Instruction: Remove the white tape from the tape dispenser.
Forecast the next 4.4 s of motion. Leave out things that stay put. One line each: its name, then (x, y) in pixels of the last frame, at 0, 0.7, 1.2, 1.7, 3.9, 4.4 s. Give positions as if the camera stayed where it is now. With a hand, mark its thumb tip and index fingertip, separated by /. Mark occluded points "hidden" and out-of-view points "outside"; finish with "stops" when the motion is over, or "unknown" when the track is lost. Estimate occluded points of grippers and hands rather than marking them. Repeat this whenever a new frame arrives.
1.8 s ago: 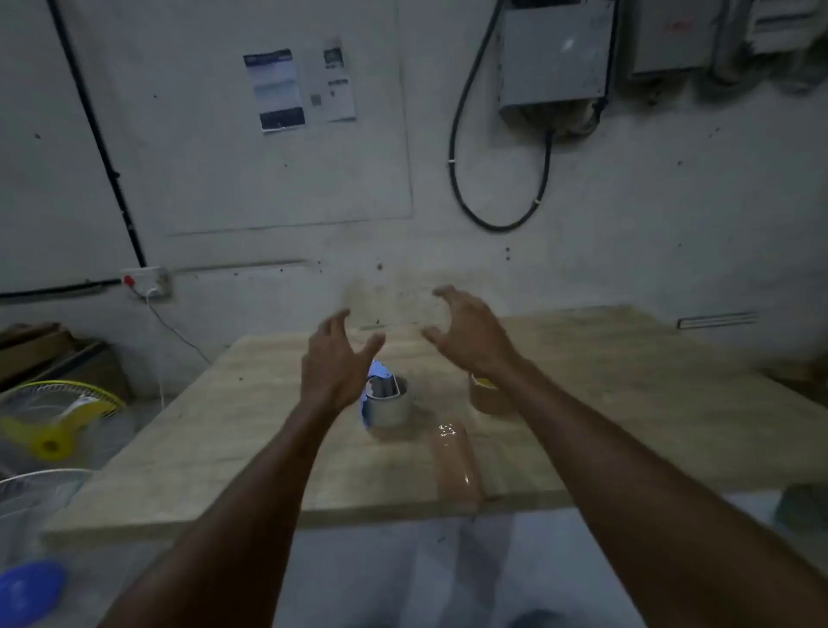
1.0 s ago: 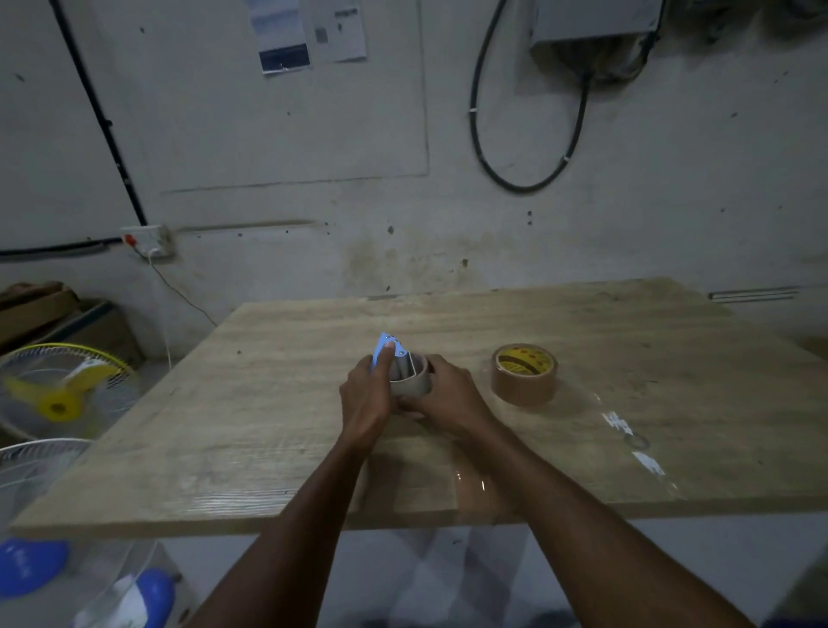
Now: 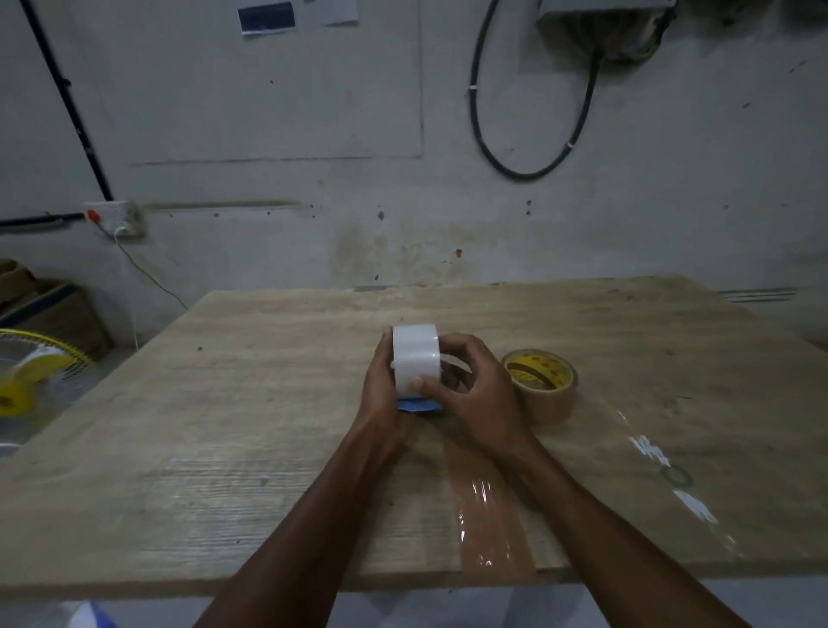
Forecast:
blue tape dispenser: (415, 388) (426, 395) (416, 387) (416, 389) (405, 367) (416, 367)
white tape roll: (417, 360) (430, 361) (420, 349) (420, 351) (457, 319) (586, 269)
right hand: (414, 379)/(433, 348) (429, 346)/(422, 357) (424, 347)/(434, 323) (414, 370)/(431, 307) (478, 312)/(464, 306) (600, 275)/(594, 271)

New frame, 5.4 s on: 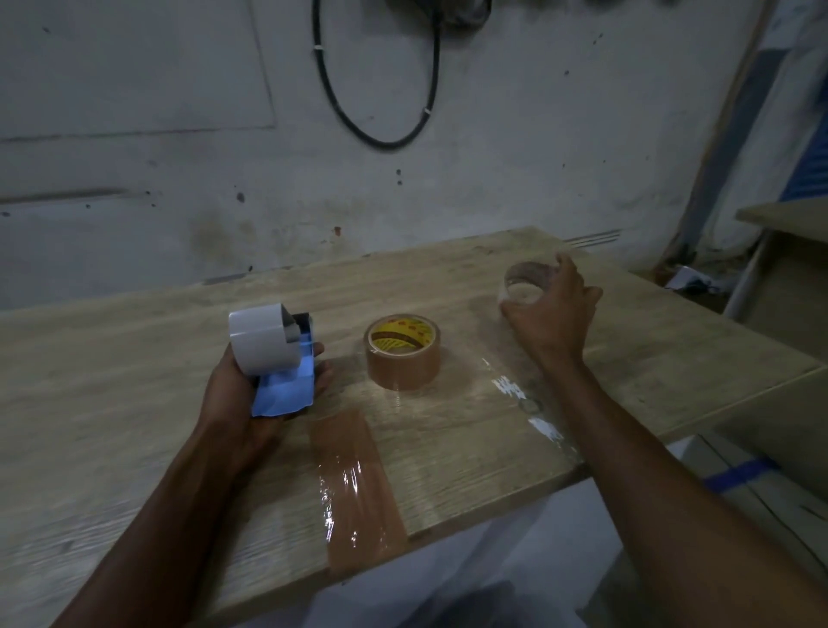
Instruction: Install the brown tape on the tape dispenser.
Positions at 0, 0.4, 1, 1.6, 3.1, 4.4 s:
blue tape dispenser: (277, 363) (276, 362) (266, 371) (280, 361) (275, 367) (271, 390)
white tape roll: (528, 289) (528, 302) (520, 312) stops
brown tape roll: (402, 351) (402, 351) (402, 351) (389, 352) (289, 334) (264, 360)
left hand: (296, 334)/(318, 339) (240, 345)/(294, 326) (247, 350)/(285, 337) (252, 338)/(299, 336) (248, 330)/(285, 335) (233, 327)/(292, 338)
right hand: (504, 301)/(561, 258) (510, 308)/(560, 277) (404, 320)/(433, 277) (362, 361)/(405, 316) (316, 314)/(301, 316) (276, 378)/(270, 365)

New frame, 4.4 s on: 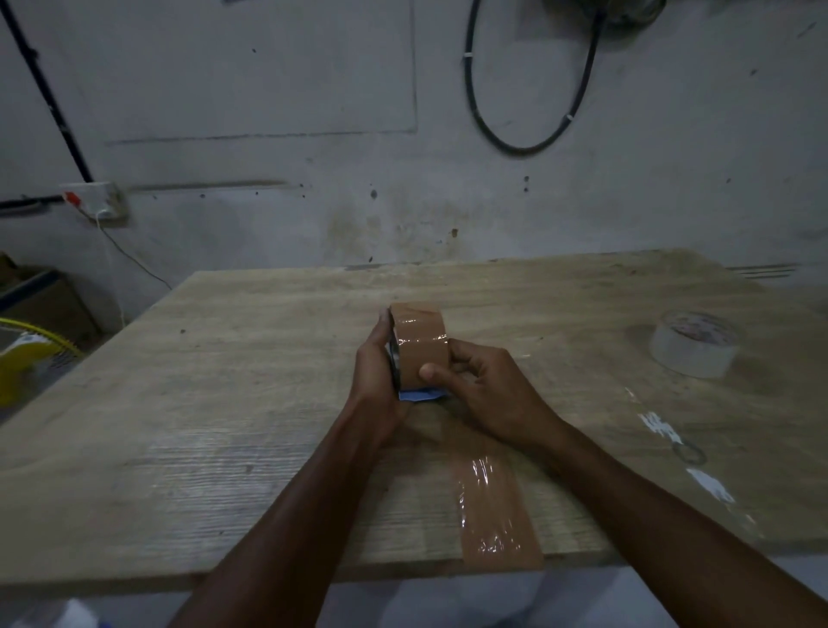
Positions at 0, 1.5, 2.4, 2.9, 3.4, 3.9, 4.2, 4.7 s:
blue tape dispenser: (409, 375) (417, 385) (416, 387) (417, 387) (418, 386) (423, 359) (435, 383) (431, 390)
brown tape roll: (420, 347) (431, 351) (433, 350) (433, 351) (435, 350) (454, 351) (446, 351) (447, 359)
left hand: (386, 312)/(434, 331) (402, 298)/(428, 327) (399, 298)/(430, 326) (403, 300)/(440, 334) (402, 294)/(442, 325) (435, 317)/(452, 323) (436, 303)/(436, 308) (453, 337)/(452, 319)
right hand: (423, 366)/(417, 352) (438, 318)/(443, 316) (436, 311)/(432, 296) (433, 312)/(437, 310) (436, 291)/(436, 294) (455, 285)/(456, 289) (441, 290)/(446, 294) (455, 273)/(455, 276)

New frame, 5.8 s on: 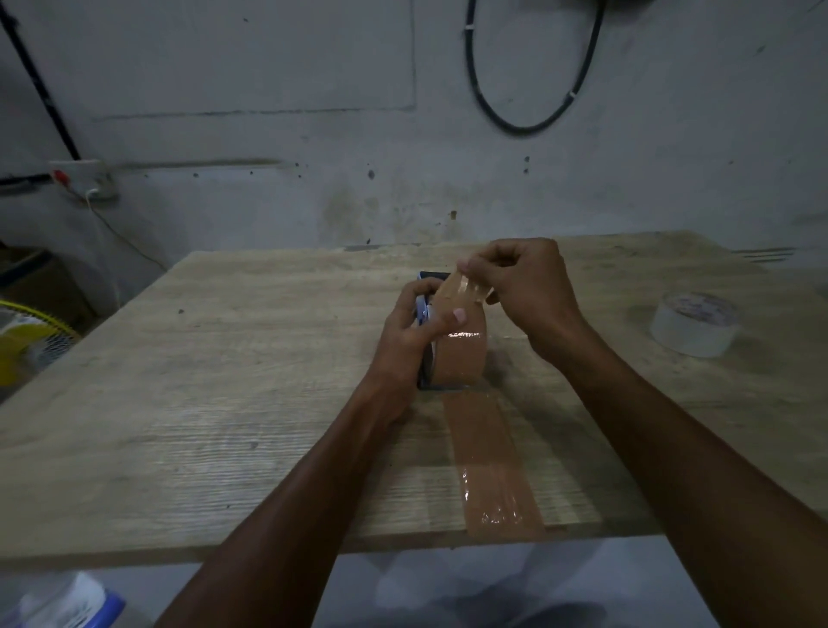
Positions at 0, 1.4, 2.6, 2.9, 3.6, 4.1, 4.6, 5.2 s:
blue tape dispenser: (426, 331) (408, 329) (413, 326) (412, 330) (415, 338) stops
brown tape roll: (458, 342) (445, 359) (444, 364) (443, 365) (452, 370) stops
left hand: (462, 313)/(451, 290) (431, 306)/(410, 284) (437, 312)/(425, 289) (438, 313)/(431, 291) stops
right hand: (462, 255)/(463, 263) (452, 285)/(449, 299) (444, 263)/(442, 260) (438, 260)/(437, 261) (438, 252)/(438, 256) (452, 260)/(448, 275) (449, 261)/(445, 290) (441, 282)/(448, 282)

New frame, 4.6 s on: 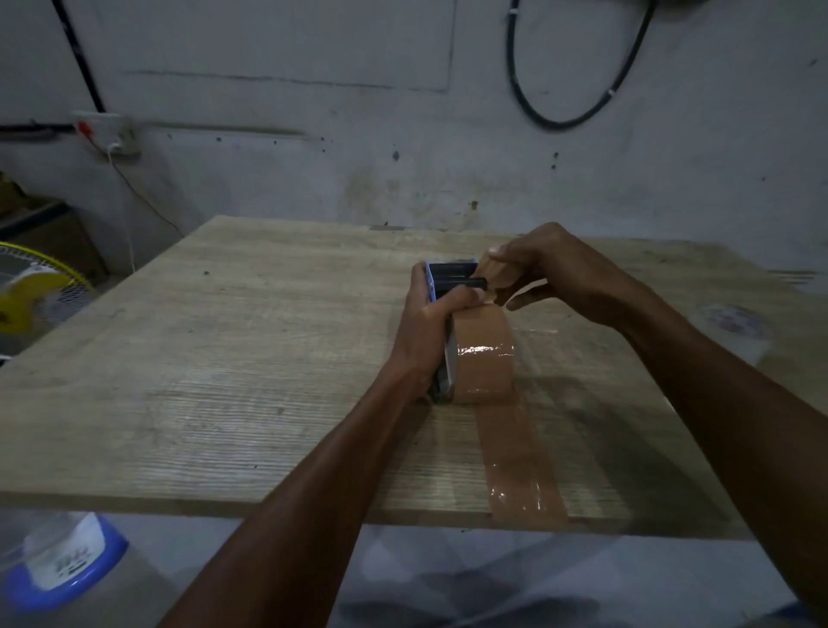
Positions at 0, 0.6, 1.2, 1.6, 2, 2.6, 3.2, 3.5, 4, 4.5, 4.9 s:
left hand: (475, 295)/(461, 271) (482, 294)/(462, 271) (488, 302)/(472, 273) (485, 302)/(473, 276) (495, 286)/(476, 273) (489, 304)/(475, 269) (495, 305)/(476, 271) (500, 308)/(478, 275) (494, 301)/(482, 276) (504, 313)/(483, 271) (491, 302)/(477, 273)
right hand: (492, 246)/(482, 276) (480, 266)/(486, 267) (493, 251)/(493, 259) (495, 243)/(493, 257) (492, 240)/(489, 255) (484, 233)/(485, 246) (473, 229)/(482, 243) (468, 226)/(474, 232) (473, 228)/(476, 224) (473, 211)/(483, 213) (463, 219)/(485, 200)

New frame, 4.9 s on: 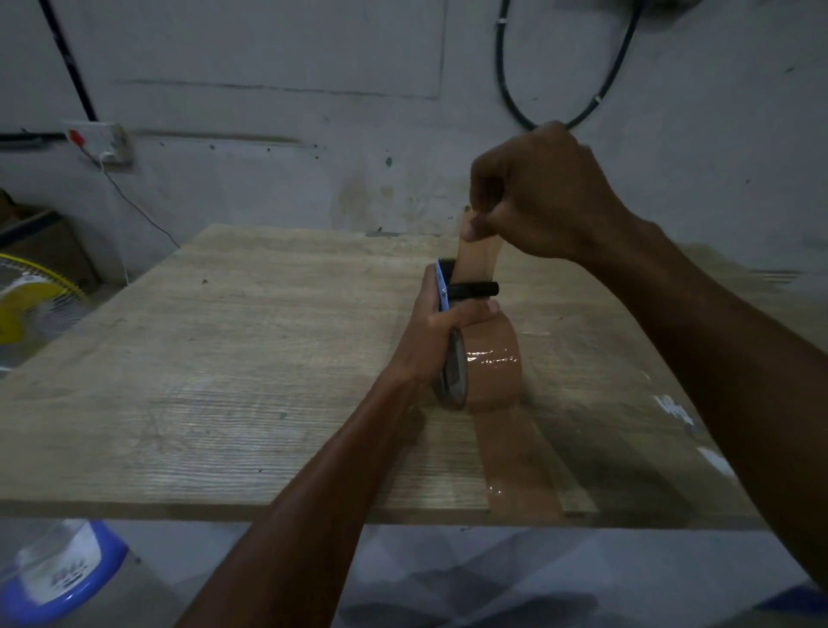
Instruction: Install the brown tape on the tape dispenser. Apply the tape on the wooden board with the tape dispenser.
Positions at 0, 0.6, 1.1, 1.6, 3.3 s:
blue tape dispenser: (453, 326) (448, 327) (475, 305) (562, 352) (549, 481)
brown tape roll: (489, 361) (483, 343) (533, 321) (578, 390) (570, 567)
left hand: (486, 307)/(471, 279) (473, 280)/(466, 276) (498, 281)/(458, 283) (545, 219)/(537, 243) (512, 403)/(499, 390)
right hand: (458, 228)/(478, 210) (502, 356)/(499, 358) (469, 339)/(478, 322) (558, 366)/(539, 365) (539, 459)/(542, 469)

